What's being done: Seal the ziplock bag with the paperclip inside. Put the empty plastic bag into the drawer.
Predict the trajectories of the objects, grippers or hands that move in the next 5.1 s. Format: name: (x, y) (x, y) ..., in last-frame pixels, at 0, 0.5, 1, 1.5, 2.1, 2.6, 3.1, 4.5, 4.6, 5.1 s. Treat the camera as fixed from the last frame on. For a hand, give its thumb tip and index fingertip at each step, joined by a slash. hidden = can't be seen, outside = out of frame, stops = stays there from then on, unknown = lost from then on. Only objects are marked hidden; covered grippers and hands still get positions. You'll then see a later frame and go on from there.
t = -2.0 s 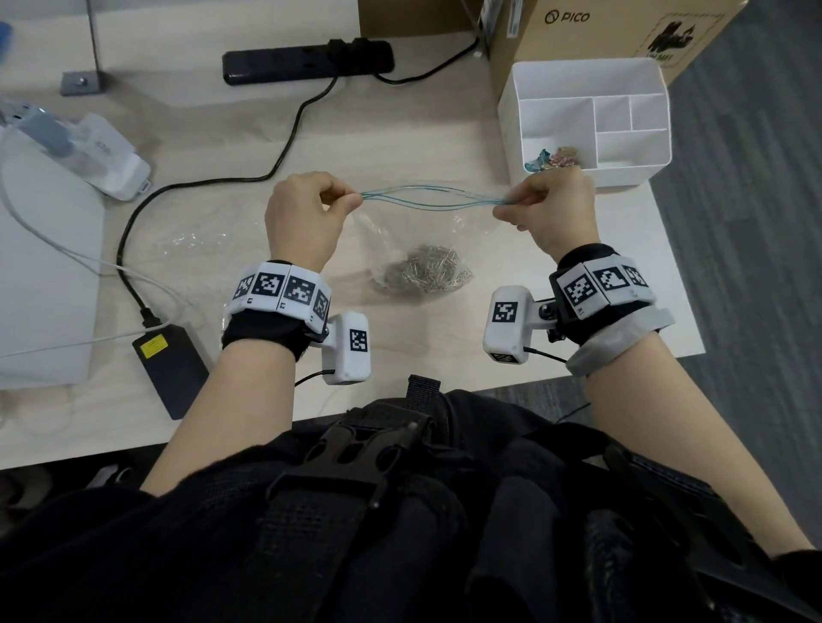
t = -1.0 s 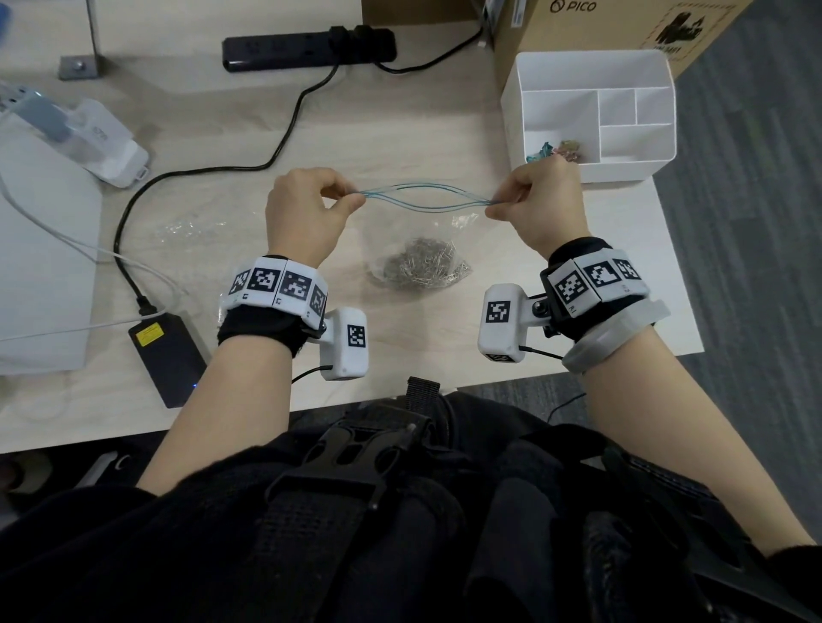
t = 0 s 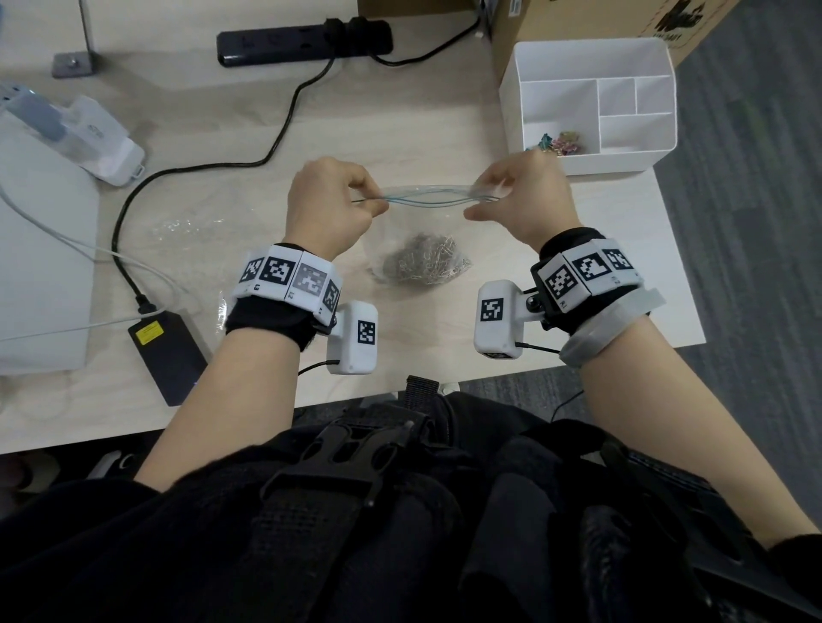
ziplock bag of paperclips: (423, 239) (426, 241) (424, 241) (419, 242) (413, 242) (416, 236) (426, 228) (464, 214) stops
empty clear plastic bag: (207, 258) (207, 258) (207, 258) (207, 258) (207, 258) (207, 258) (207, 258) (207, 258) (235, 289) (143, 304)
left hand: (387, 196)/(381, 195) (413, 200)/(401, 199) (430, 192)/(421, 188) (432, 195)/(414, 184) (418, 203)/(398, 204) (380, 195)/(364, 196) (377, 197)/(374, 196) (194, 345)/(207, 321) (193, 349)/(202, 327) (147, 413)/(138, 410)
right hand: (466, 208)/(473, 196) (467, 200)/(471, 193) (440, 203)/(445, 194) (436, 202)/(438, 198) (424, 202)/(432, 200) (485, 203)/(485, 199) (502, 189)/(505, 191) (247, 318)/(256, 317) (256, 317)/(253, 310) (192, 397)/(182, 376)

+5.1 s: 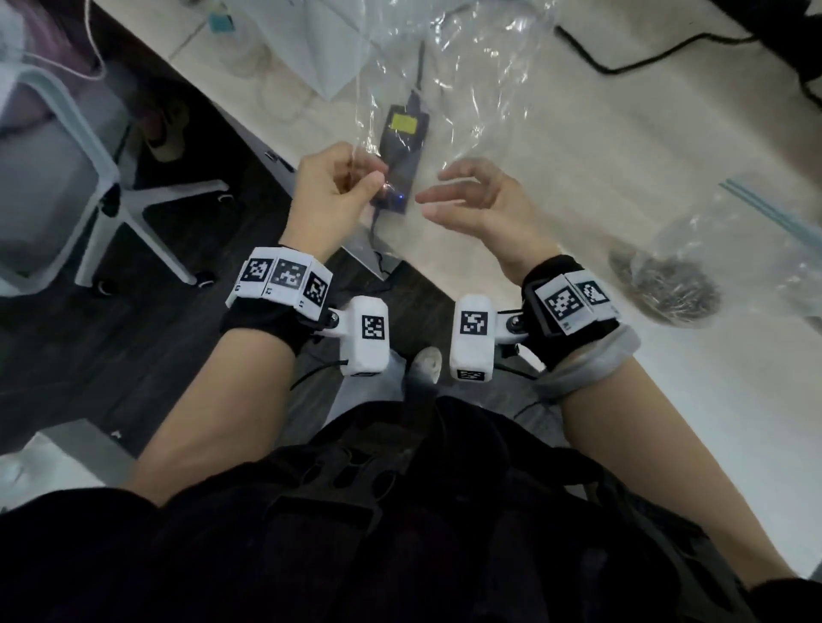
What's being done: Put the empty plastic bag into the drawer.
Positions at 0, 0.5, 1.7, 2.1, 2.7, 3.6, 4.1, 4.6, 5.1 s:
empty clear plastic bag: (443, 96) (335, 152) (298, 188) (242, 221) (225, 255) (218, 245) (244, 242) (244, 242) hidden
white drawer: (321, 212) (321, 212) (254, 184) (223, 234) (221, 236) (224, 233) (228, 234) (229, 212) (253, 156)
left hand: (377, 184)/(382, 175) (269, 211)/(272, 207) (217, 210)/(229, 219) (148, 287)/(167, 288) (108, 280)/(140, 291) (136, 273)/(143, 276) (133, 268)/(154, 282) (158, 231)/(188, 252) (264, 142)/(278, 180)
right hand: (426, 207)/(443, 183) (358, 171)/(346, 174) (325, 162)/(322, 165) (271, 210)/(262, 224) (258, 264)/(268, 274) (296, 210)/(294, 200) (307, 234)/(318, 213) (316, 150)/(311, 148) (378, 158)/(381, 151)

